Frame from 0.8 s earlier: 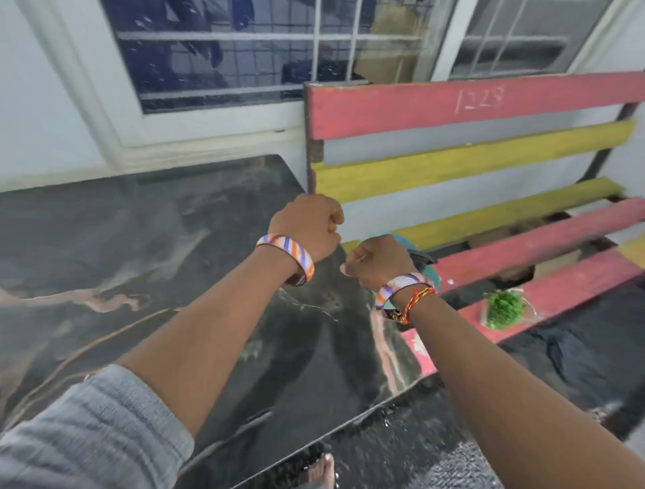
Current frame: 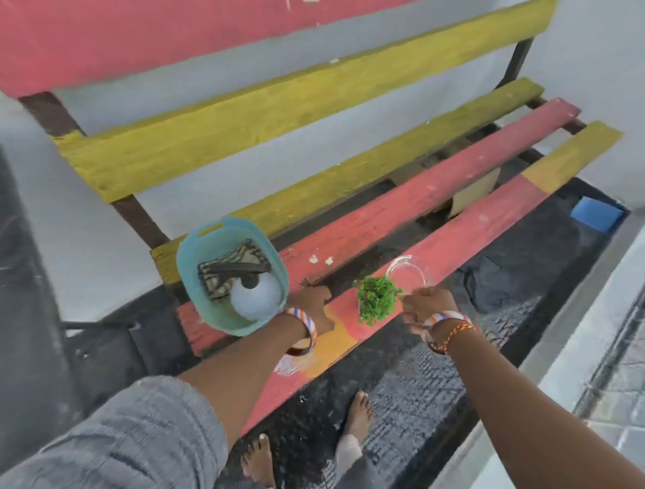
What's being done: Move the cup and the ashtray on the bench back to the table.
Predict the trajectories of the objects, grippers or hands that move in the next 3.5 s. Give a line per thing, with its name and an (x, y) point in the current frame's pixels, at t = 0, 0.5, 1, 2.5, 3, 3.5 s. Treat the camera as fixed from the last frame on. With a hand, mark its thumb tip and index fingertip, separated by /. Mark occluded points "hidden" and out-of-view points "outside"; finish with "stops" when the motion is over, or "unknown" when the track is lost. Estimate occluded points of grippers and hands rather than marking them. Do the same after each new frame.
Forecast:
small green plant in white cup: (376, 299) (376, 299) (351, 281) outside outside outside
clear glass ashtray: (406, 274) (409, 278) (405, 273) outside outside outside
left hand: (333, 323)/(327, 294) (363, 315)/(356, 288) (367, 301)/(338, 291) outside outside outside
right hand: (405, 302)/(410, 301) (414, 293)/(418, 302) (429, 273)/(427, 261) outside outside outside

